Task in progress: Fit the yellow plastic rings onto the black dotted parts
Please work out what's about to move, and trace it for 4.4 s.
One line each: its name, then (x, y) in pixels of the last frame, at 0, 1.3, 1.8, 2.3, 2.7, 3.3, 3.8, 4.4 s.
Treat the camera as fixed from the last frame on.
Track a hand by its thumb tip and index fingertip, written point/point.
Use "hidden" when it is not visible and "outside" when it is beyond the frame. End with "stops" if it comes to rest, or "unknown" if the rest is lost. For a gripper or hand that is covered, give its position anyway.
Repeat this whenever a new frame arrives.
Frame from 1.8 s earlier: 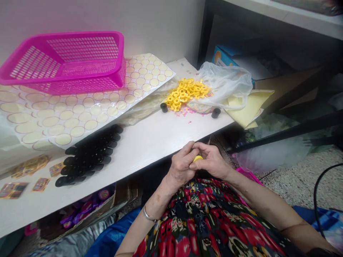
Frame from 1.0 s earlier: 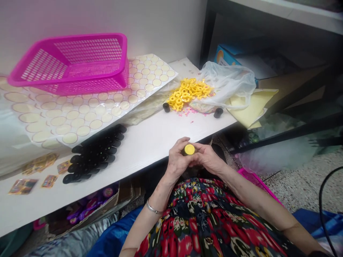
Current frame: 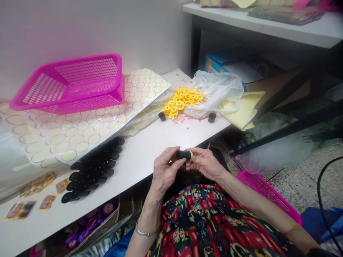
black cylinder with yellow cap: (185, 156) (190, 163) (187, 164) hidden hidden hidden hidden hidden
bunch of black dotted parts: (90, 176) (90, 176) (90, 176) (109, 168) (124, 162) (130, 146) (134, 143) (135, 141)
left hand: (183, 160)/(180, 150) (148, 152)/(146, 149) (48, 209)/(44, 208) unknown
right hand: (191, 159)/(186, 153) (188, 165)/(191, 166) (185, 167)/(193, 169) (190, 164)/(191, 165) (143, 184)/(138, 168) (143, 160)/(137, 146) (160, 149)/(157, 137) (192, 130)/(188, 129)

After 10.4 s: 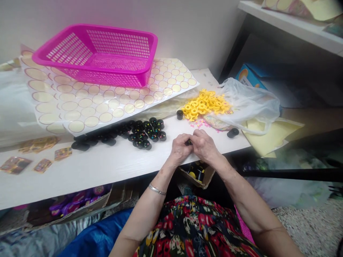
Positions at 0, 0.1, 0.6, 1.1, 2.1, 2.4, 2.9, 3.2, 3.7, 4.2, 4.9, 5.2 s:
left hand: (194, 146)/(195, 141) (194, 145)/(196, 141) (196, 147)/(192, 139) (196, 147)/(193, 139) (196, 146)/(194, 141) (194, 146)/(194, 142) (193, 140)/(196, 139) (193, 140)/(196, 140) (194, 137)/(195, 140) (194, 135)/(194, 142) (195, 134)/(193, 141) (202, 150)/(194, 137)
right hand: (194, 140)/(189, 143) (193, 140)/(188, 142) (203, 121)/(201, 122) (202, 121)/(201, 125) (194, 143)/(195, 139) (193, 144)/(192, 144) (190, 146)/(189, 140) (194, 137)/(191, 140) (192, 136)/(193, 140) (190, 142)/(193, 141) (193, 149)/(193, 138) (200, 144)/(200, 143)

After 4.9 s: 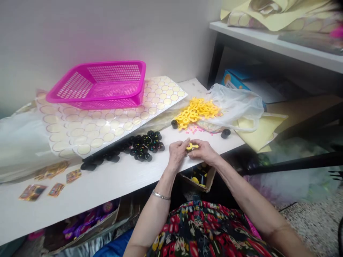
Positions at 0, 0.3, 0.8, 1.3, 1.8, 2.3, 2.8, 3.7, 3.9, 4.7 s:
black dotted part: (189, 149) (189, 151) (191, 154) hidden hidden hidden (203, 174) hidden hidden hidden
yellow plastic ring: (191, 146) (190, 148) (193, 151) (192, 152) (195, 154) (194, 152) (205, 171) hidden hidden hidden
black dotted part: hidden hidden hidden hidden hidden hidden (160, 147) (168, 140) (172, 141) (177, 141)
left hand: (189, 141)/(189, 148) (197, 155)/(190, 144) (198, 154)/(198, 152) (195, 154)/(197, 154) (199, 157)/(198, 156) (195, 154)/(198, 154) (171, 158)/(173, 154) (174, 141)/(170, 143) (176, 141)/(173, 143) (183, 144)/(179, 141)
right hand: (189, 155)/(189, 145) (195, 150)/(195, 149) (193, 156)/(191, 146) (191, 156)/(189, 150) (193, 162)/(191, 153) (188, 158)/(190, 152) (201, 179)/(196, 169) (192, 144)/(191, 145) (189, 134)/(188, 135) (190, 141)/(189, 143)

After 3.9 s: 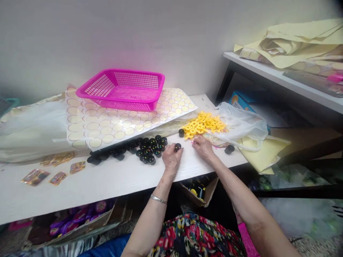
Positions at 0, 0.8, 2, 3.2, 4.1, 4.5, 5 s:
black dotted part: (177, 147) (183, 148) (182, 150) (184, 150) (183, 157) stops
yellow plastic ring: hidden hidden hidden hidden (194, 157) (185, 155) (184, 156)
left hand: (182, 148)/(178, 149) (187, 152)/(184, 148) (185, 152)/(186, 150) (189, 154)/(185, 150) (188, 161)/(186, 155) (185, 161)/(187, 155) (178, 157)/(181, 154)
right hand: (194, 144)/(193, 144) (195, 150)/(193, 152) (184, 148)/(184, 152) (195, 131)/(193, 133) (195, 158)/(196, 156) (185, 158)/(185, 155) (184, 159)/(184, 156)

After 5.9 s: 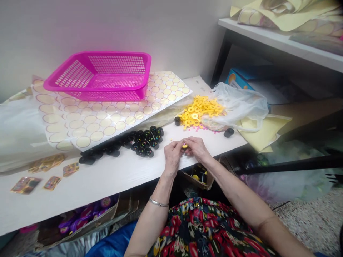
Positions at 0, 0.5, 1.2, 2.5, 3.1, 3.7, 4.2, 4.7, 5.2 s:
black dotted part: (184, 149) (184, 149) (186, 150) (188, 151) (189, 155) (198, 164) (201, 169) (205, 175) (208, 180)
yellow plastic ring: (185, 146) (184, 146) (188, 147) (189, 149) (191, 152) (199, 160) (206, 169) (210, 169) (210, 177)
left hand: (184, 140)/(185, 145) (184, 140)/(185, 142) (185, 140)/(188, 144) (187, 141)/(188, 147) (197, 159)/(193, 152) (200, 166)/(200, 159) (209, 173)/(210, 166) (209, 173)/(213, 169) (196, 169)/(201, 162)
right hand: (184, 140)/(183, 143) (184, 138)/(184, 144) (186, 139)/(187, 145) (186, 141)/(187, 146) (198, 148)/(194, 151) (209, 180)/(199, 153) (207, 178)/(202, 158) (208, 174)/(203, 161) (206, 185)/(200, 171)

